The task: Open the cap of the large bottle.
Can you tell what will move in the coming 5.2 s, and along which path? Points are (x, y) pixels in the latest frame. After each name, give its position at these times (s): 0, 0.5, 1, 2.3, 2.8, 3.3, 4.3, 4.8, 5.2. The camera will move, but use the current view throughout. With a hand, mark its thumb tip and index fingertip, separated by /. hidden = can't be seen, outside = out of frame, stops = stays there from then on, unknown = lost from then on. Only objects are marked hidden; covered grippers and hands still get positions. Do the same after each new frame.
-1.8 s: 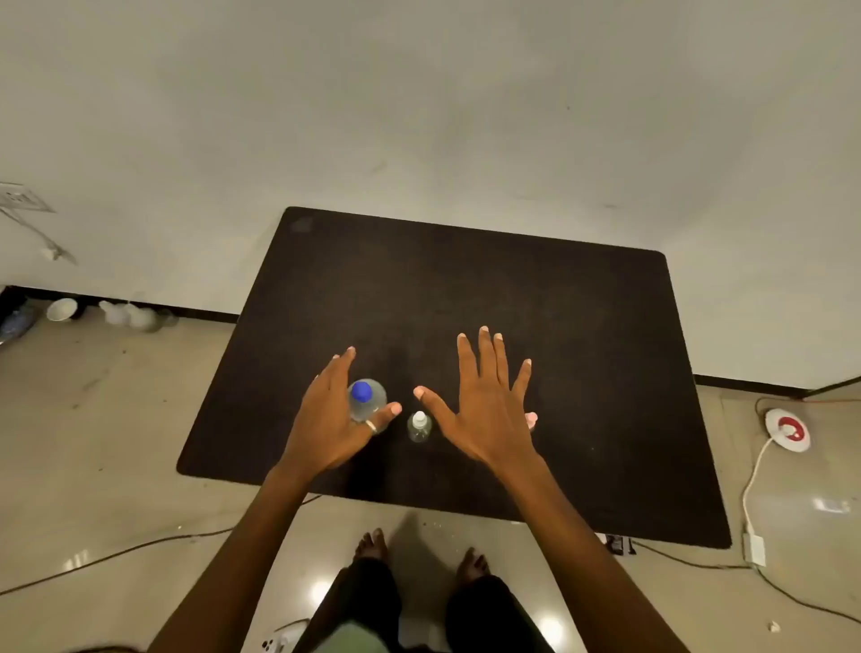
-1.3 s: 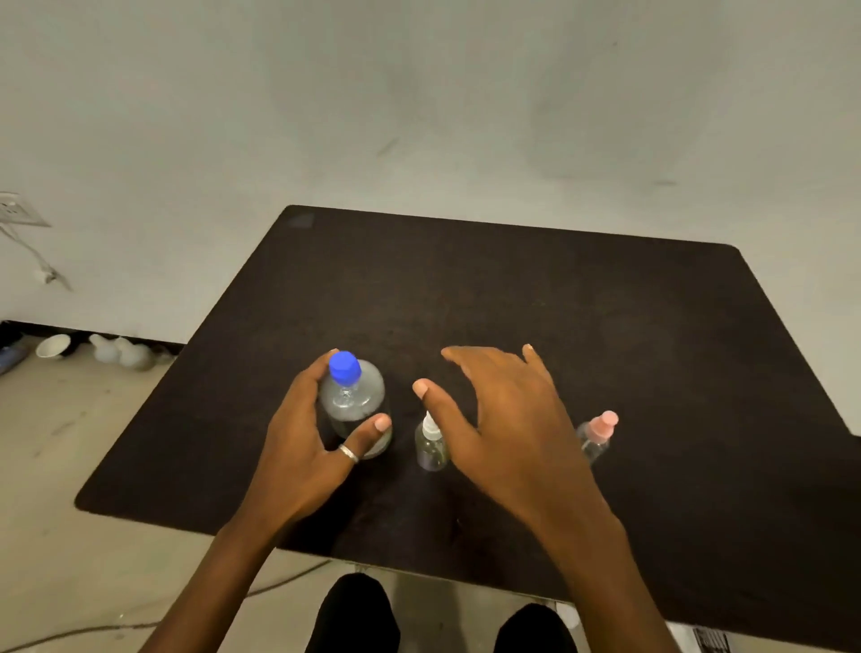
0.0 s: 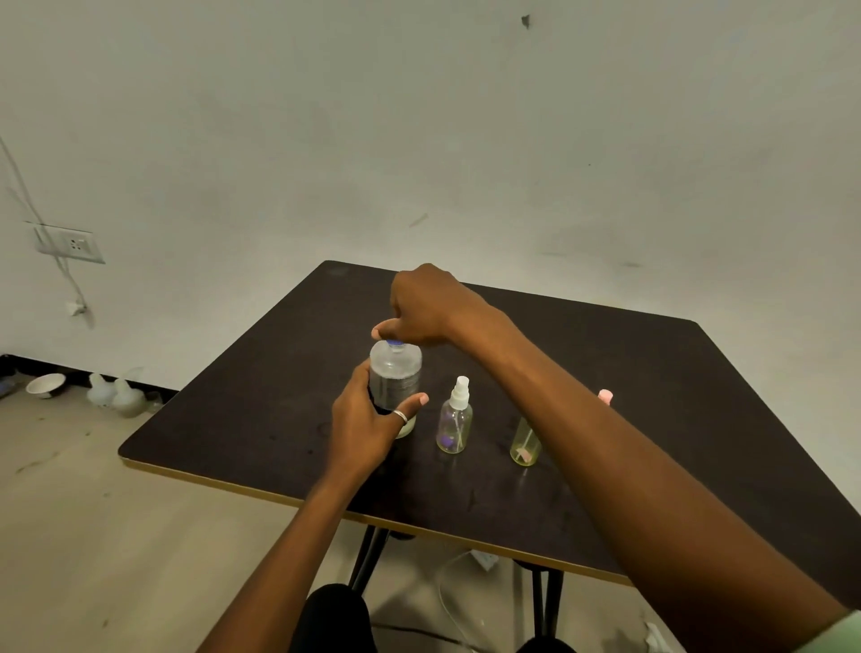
blue bottle cap: (394, 342) (396, 331) (393, 341) hidden (387, 329) hidden hidden (397, 325) (396, 342)
right hand: (375, 331)/(412, 329) (401, 334)/(378, 322) (366, 319)/(408, 317) (373, 322)/(392, 325) (394, 337)/(373, 313) (372, 312)/(393, 312) (373, 317)/(409, 319) (380, 337)/(387, 320) (375, 329)/(404, 323)

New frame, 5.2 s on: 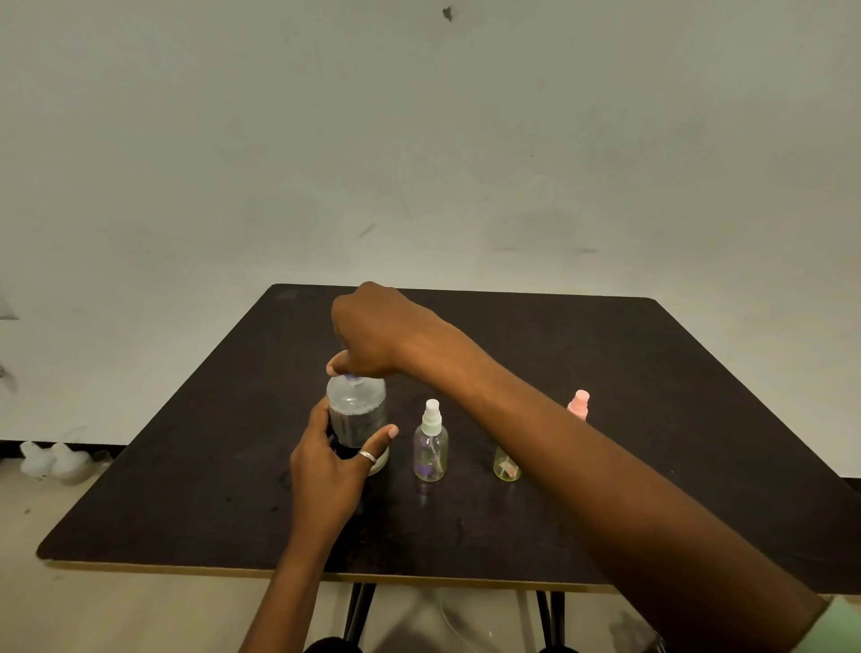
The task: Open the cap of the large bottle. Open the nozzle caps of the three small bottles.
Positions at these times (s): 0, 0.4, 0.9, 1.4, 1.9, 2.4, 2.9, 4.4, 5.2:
blue bottle cap: (352, 376) (346, 353) (365, 341) (378, 372) (388, 398) stops
left hand: (394, 430)/(350, 385) (395, 431)/(347, 386) (395, 433)/(348, 385) (395, 432)/(346, 382) (395, 432)/(348, 384) (434, 462)/(383, 426) (455, 448)/(433, 439) (455, 447)/(429, 428) (456, 449)/(427, 428)
right hand: (328, 363)/(359, 352) (354, 360)/(335, 348) (373, 351)/(361, 343) (384, 391)/(383, 386) (385, 361)/(384, 357) (404, 369)/(422, 376) (403, 400)/(444, 401) (431, 417)/(428, 418) (437, 418)/(427, 424)

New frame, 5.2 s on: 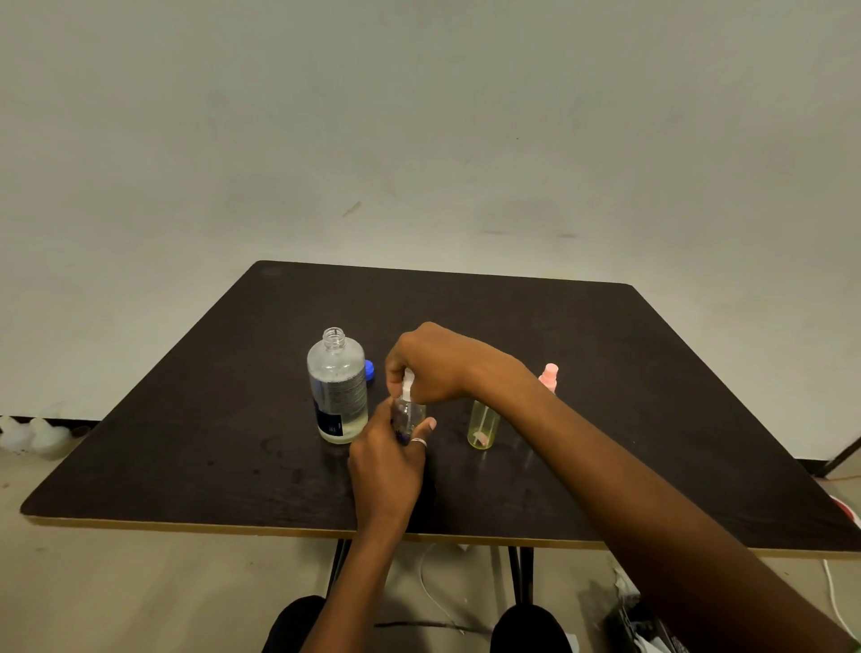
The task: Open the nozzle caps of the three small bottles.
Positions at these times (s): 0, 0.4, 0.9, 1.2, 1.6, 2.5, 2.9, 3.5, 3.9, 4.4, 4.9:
white spray nozzle cap: (408, 382) (408, 374) (409, 369) (417, 374) (412, 324) hidden hidden hidden hidden (403, 347) (412, 372)
left hand: (432, 417)/(405, 397) (433, 418)/(405, 399) (433, 417)/(407, 401) (434, 419)/(406, 398) (432, 419)/(403, 397) (432, 418)/(404, 392) (434, 418)/(407, 393) (436, 417)/(406, 392) (437, 418)/(407, 391) (439, 422)/(403, 391) (440, 425)/(380, 391)
right hand: (414, 387)/(404, 392) (392, 384)/(414, 376) (387, 379)/(418, 373) (411, 360)/(422, 359) (430, 302)/(428, 301) (408, 364)/(416, 359) (406, 367)/(415, 357) (403, 363)/(412, 362) (403, 365)/(414, 359) (401, 363)/(415, 357) (397, 340)/(422, 343)

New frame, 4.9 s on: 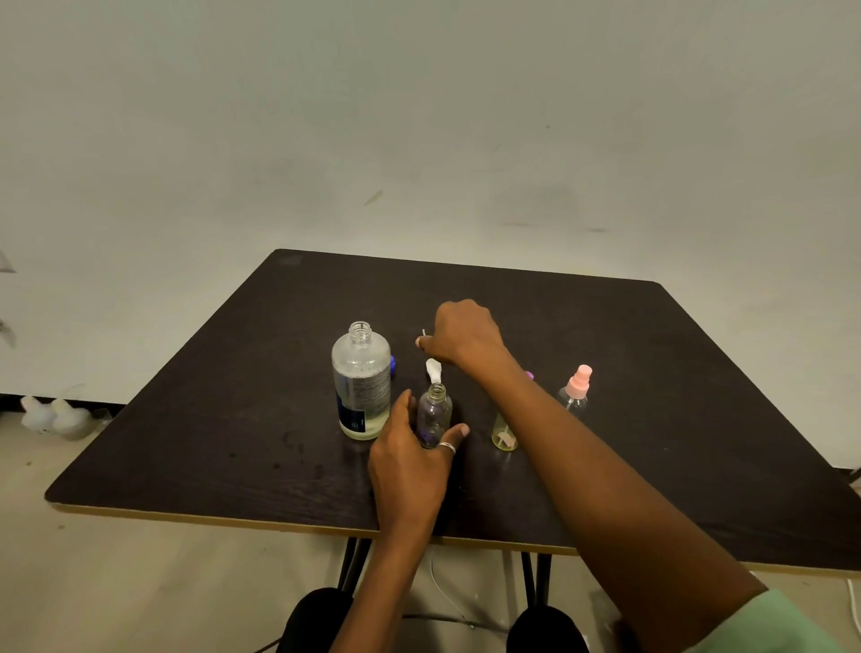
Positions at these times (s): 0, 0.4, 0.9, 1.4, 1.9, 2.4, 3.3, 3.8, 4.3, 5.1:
purple spray nozzle cap: (529, 376) (529, 376) (529, 376) (519, 379) (510, 383) (510, 383) (512, 382) (510, 388) stops
left hand: (467, 426)/(404, 388) (497, 470)/(442, 426) (545, 430)/(487, 386) (523, 432)/(503, 410) (527, 431)/(499, 417) stops
right hand: (421, 335)/(448, 340) (459, 310)/(488, 318) (502, 350)/(532, 365) (486, 385)/(518, 391) (486, 389)/(522, 392) (494, 392)/(515, 394) (490, 391)/(523, 391) (497, 397)/(493, 383) (513, 396)/(502, 398) (512, 400)/(494, 398)

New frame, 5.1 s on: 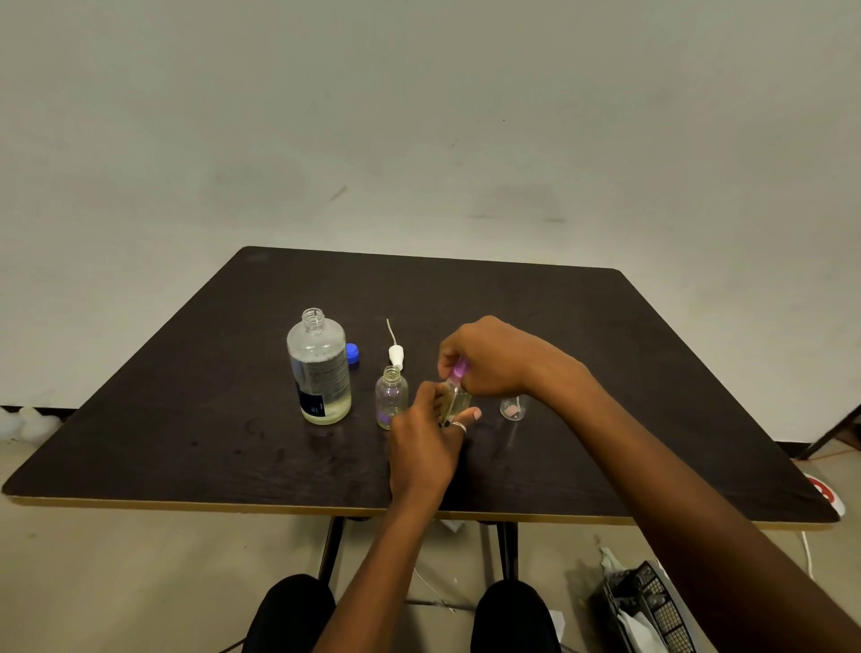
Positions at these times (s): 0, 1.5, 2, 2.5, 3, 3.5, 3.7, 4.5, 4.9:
left hand: (478, 409)/(451, 395) (477, 408)/(450, 389) (478, 407)/(451, 384) (481, 410)/(450, 381) (482, 412)/(436, 376) (552, 432)/(513, 383) (559, 411)/(498, 364) (546, 420)/(532, 395) (544, 418)/(528, 394)
right hand: (461, 378)/(445, 377) (439, 345)/(445, 349) (434, 350)/(445, 349) (430, 344)/(446, 349) (432, 317)/(459, 324) (483, 320)/(495, 323) (500, 328)/(517, 332) (515, 369)/(547, 376) (512, 368)/(547, 377)

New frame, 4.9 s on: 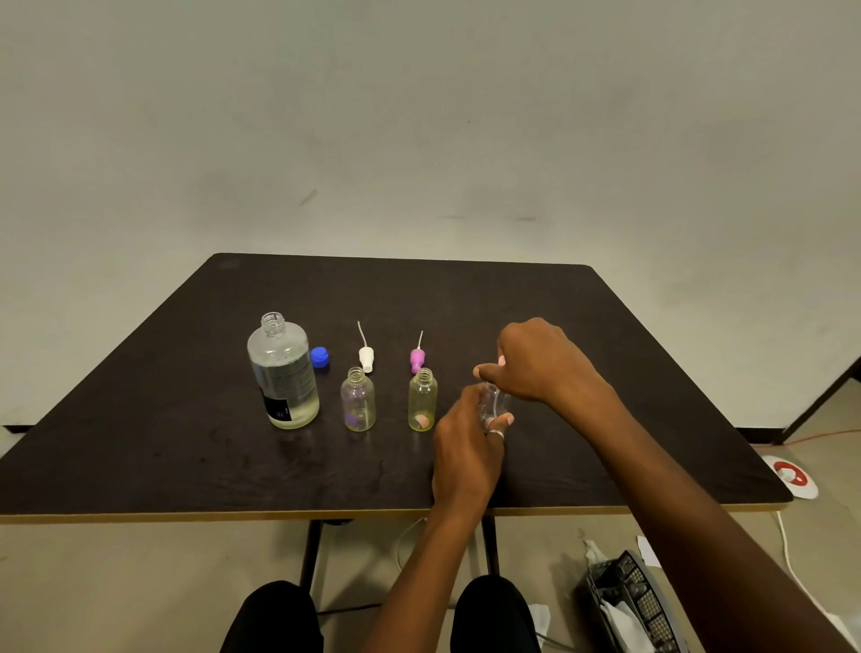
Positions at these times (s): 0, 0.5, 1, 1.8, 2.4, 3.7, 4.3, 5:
pink spray nozzle cap: (502, 361) (500, 373) (500, 372) (500, 370) (501, 366) (480, 336) (480, 359) (476, 363)
right hand: (475, 365)/(509, 373) (507, 380)/(480, 381) (485, 369)/(500, 375) (501, 381)/(484, 381) (495, 380)/(490, 376) (480, 338)/(483, 344) (469, 360)/(483, 365) (459, 353)/(485, 365)

